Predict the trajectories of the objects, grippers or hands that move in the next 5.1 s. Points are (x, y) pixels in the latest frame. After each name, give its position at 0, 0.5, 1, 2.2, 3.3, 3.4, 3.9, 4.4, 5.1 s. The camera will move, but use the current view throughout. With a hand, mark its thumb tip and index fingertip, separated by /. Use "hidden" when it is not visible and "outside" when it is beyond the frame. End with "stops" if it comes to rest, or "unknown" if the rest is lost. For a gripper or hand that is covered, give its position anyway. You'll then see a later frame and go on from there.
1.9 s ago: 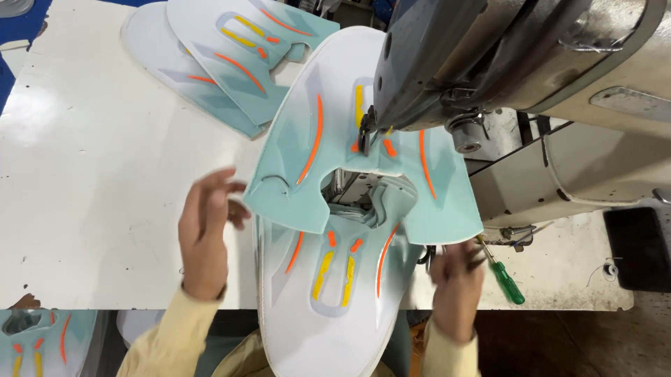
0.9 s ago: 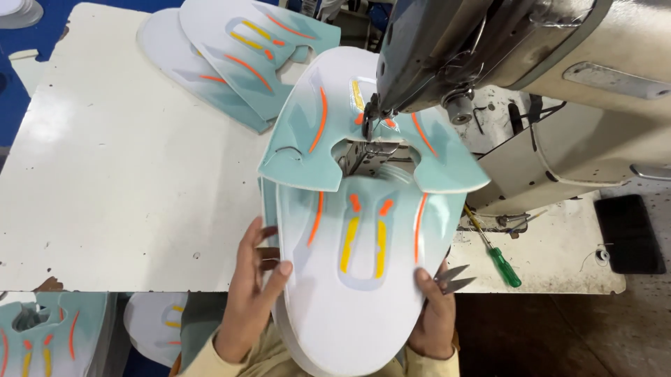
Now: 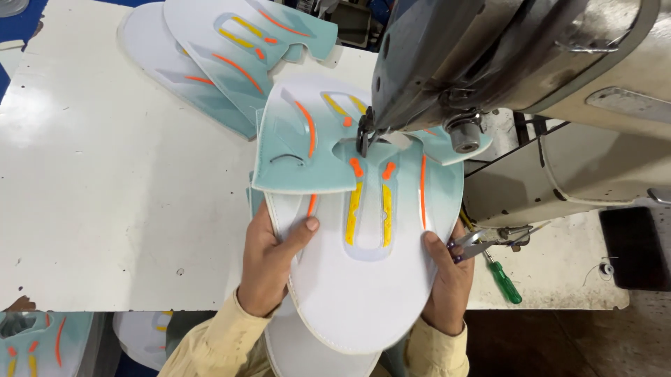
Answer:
white and mint shoe upper: (341, 117) (341, 117) (326, 98) (233, 67) stops
white and mint shoe upper: (369, 214) (378, 197) (373, 194) (375, 191) (378, 142) (381, 143) (393, 160) (388, 159) (371, 182)
metal thread snips: (467, 247) (501, 211) hidden (471, 202) (469, 159) (466, 182) (431, 279) (444, 261) (468, 243)
left hand: (314, 221)/(309, 187) (288, 200)/(284, 171) (272, 81)/(279, 60) (338, 266)/(326, 219) (323, 171)/(325, 154) (318, 167)/(322, 148) (338, 207)/(340, 187) (314, 184)/(319, 162) (278, 230)/(273, 198)
right hand: (428, 235)/(436, 204) (522, 202)/(486, 195) (395, 102)/(398, 74) (432, 193)/(433, 173) (439, 149)/(439, 141) (432, 169)/(435, 159) (405, 259)/(401, 237) (413, 242)/(430, 211) (445, 228)/(453, 220)

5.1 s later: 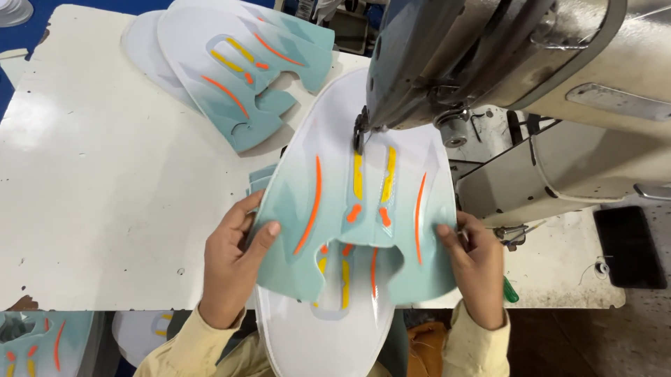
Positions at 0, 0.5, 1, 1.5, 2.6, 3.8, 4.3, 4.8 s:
white and mint shoe upper: (369, 180) (368, 141) (358, 122) (358, 122) (358, 122) (244, 15) (232, 30) (232, 30)
white and mint shoe upper: (332, 285) (332, 285) (332, 285) (328, 286) (370, 199) (368, 189) (372, 193) (376, 162)
metal thread snips: (464, 241) (481, 198) (460, 256) (439, 311) (469, 211) hidden (464, 208) (467, 170)
left hand: (277, 225)/(273, 195) (279, 165)/(274, 140) (255, 254)/(232, 223) (284, 290)/(253, 252) (312, 197)/(301, 159) (239, 90)/(215, 58) (326, 251)/(317, 212) (333, 217)/(330, 184)
right hand: (442, 226)/(450, 218) (449, 184)/(450, 183) (399, 292)/(414, 266) (412, 296)/(424, 271) (440, 201)/(436, 185) (429, 150)/(464, 128) (426, 199)/(429, 182) (428, 164)/(431, 147)

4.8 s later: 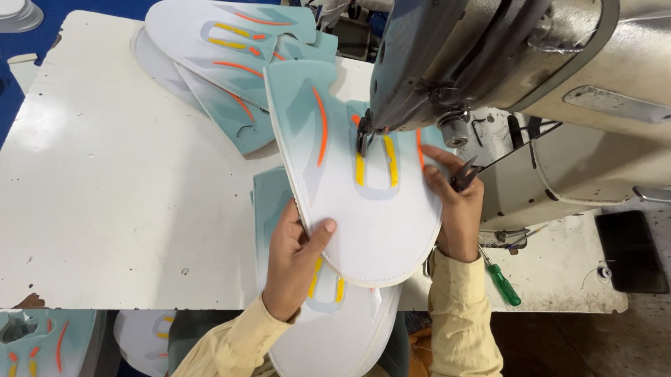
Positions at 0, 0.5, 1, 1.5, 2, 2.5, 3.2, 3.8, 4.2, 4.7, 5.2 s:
white and mint shoe upper: (374, 168) (377, 144) (391, 154) (389, 162) (382, 179) (365, 181) (360, 133) (351, 126) stops
white and mint shoe upper: (327, 295) (327, 295) (327, 295) (327, 295) (327, 295) (327, 295) (327, 295) (327, 295) (322, 303) (359, 240) (363, 206)
metal thread snips: (464, 175) (459, 156) (424, 245) (437, 246) (450, 246) (463, 247) hidden hidden (424, 324) (459, 277) (458, 241)
left hand: (332, 223)/(329, 190) (330, 181)/(331, 163) (326, 218)/(323, 188) (327, 198)/(329, 184) (340, 277)/(336, 242) (261, 224)/(261, 199) (268, 178)/(267, 154) (294, 315)/(278, 269) (275, 304)/(246, 262) (308, 269)/(306, 218) (318, 230)/(313, 198)
right hand: (426, 169)/(428, 153) (426, 150)/(425, 134) (395, 224)/(403, 213) (434, 230)/(440, 204) (370, 278)/(377, 246) (432, 232)/(435, 229) (444, 238)/(448, 211) (385, 313)/(389, 287) (399, 309)/(407, 282) (419, 269)/(422, 244) (423, 234)/(425, 214)

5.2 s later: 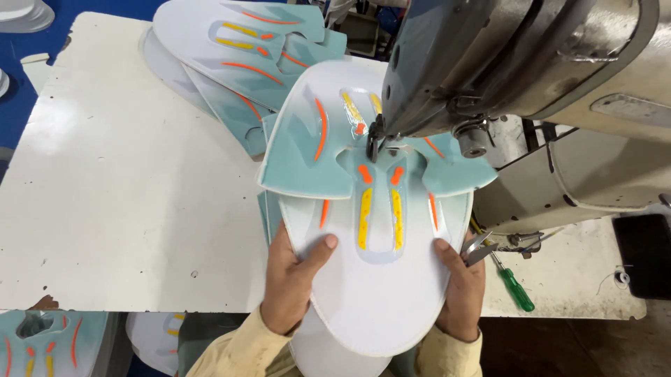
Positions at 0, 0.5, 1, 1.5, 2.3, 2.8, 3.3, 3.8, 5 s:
white and mint shoe upper: (359, 117) (359, 117) (341, 99) (353, 77) (261, 51) stops
white and mint shoe upper: (381, 219) (389, 200) (386, 194) (386, 194) (385, 202) (392, 169) (395, 154) (410, 173) (391, 209)
metal thread snips: (476, 250) (491, 232) hidden hidden (483, 214) (484, 172) (479, 178) (441, 280) (481, 259)
left hand: (333, 240)/(327, 207) (332, 220)/(328, 192) (291, 87)/(300, 71) (297, 73)/(301, 36) (339, 264)/(335, 234) (348, 221)/(345, 195) (334, 186)/(337, 163) (349, 230)/(346, 208) (284, 252)/(275, 217)
right hand: (439, 243)/(441, 222) (500, 211)/(480, 199) (428, 128)/(437, 96) (395, 106)/(391, 87) (444, 206)/(445, 188) (447, 167)/(446, 153) (447, 171)/(447, 159) (412, 264)/(420, 234) (482, 245)/(496, 232)

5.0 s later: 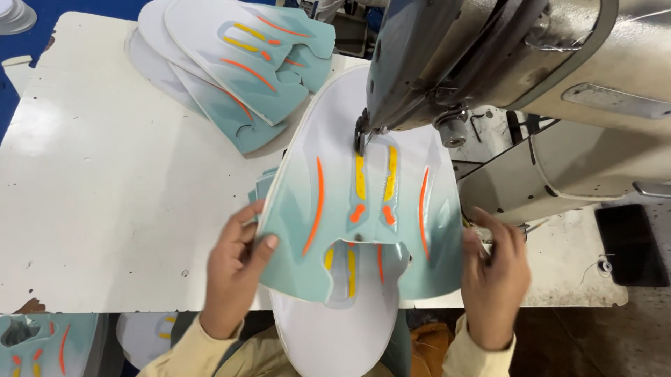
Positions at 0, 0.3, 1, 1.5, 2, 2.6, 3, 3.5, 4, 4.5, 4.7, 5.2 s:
white and mint shoe upper: (371, 180) (371, 171) (342, 112) stops
white and mint shoe upper: (340, 278) (340, 278) (340, 278) (340, 278) (361, 233) (374, 201) (372, 189) (374, 191) (365, 209) (365, 212) (364, 207) (361, 203)
metal thread snips: (467, 241) (476, 236) (480, 236) (463, 248) (446, 261) (465, 223) (462, 210) (424, 188) (381, 162) (386, 162) (395, 161) (397, 163)
left hand: (274, 236)/(265, 204) (269, 211)/(263, 181) (227, 192)/(231, 172) (301, 304)/(281, 261) (293, 250)/(301, 221) (320, 213)/(319, 187) (317, 197)/(316, 171) (293, 248)/(297, 215) (335, 269)/(337, 235) (331, 270)/(335, 241) (330, 267)/(335, 237) (326, 262)/(331, 236)
right hand: (467, 227)/(481, 213) (442, 221)/(445, 218) (462, 222)/(445, 216) (396, 303)/(418, 276) (419, 253)/(407, 231) (434, 216)/(433, 199) (433, 203)/(432, 187) (420, 185)/(411, 154) (368, 174)/(370, 156) (370, 178)/(372, 160) (370, 174)/(376, 161) (365, 174)/(371, 164)

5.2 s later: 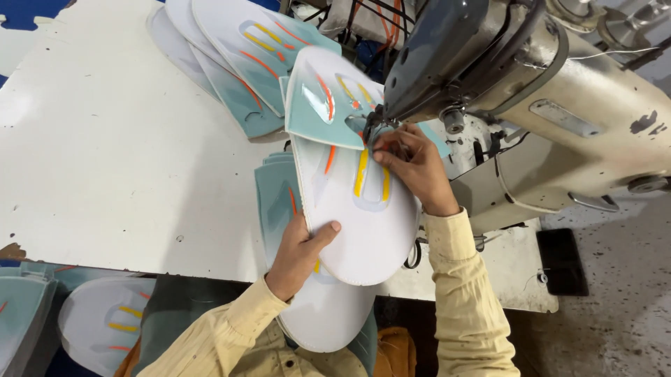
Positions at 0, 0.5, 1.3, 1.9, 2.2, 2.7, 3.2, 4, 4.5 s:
white and mint shoe upper: (348, 96) (348, 96) (348, 96) (348, 96) (353, 97) (363, 62) (348, 28) (295, 31) (295, 31)
metal thread snips: (401, 150) (394, 153) (424, 176) hidden hidden hidden hidden (434, 204) (427, 210)
left hand: (337, 225)/(339, 208) (333, 222)/(334, 202) (336, 224)/(325, 191) (265, 169)/(278, 151) (303, 70)/(307, 74) (322, 58)/(330, 18) (302, 24)/outside (339, 214)/(325, 176) (375, 155)/(384, 132)
right hand: (373, 157)/(379, 149) (377, 158)/(380, 148) (403, 164)/(405, 154) (452, 229)/(428, 226) (446, 132)/(456, 117) (409, 109)/(411, 84) (441, 87)/(410, 80) (407, 191)/(429, 170) (412, 191)/(427, 184)

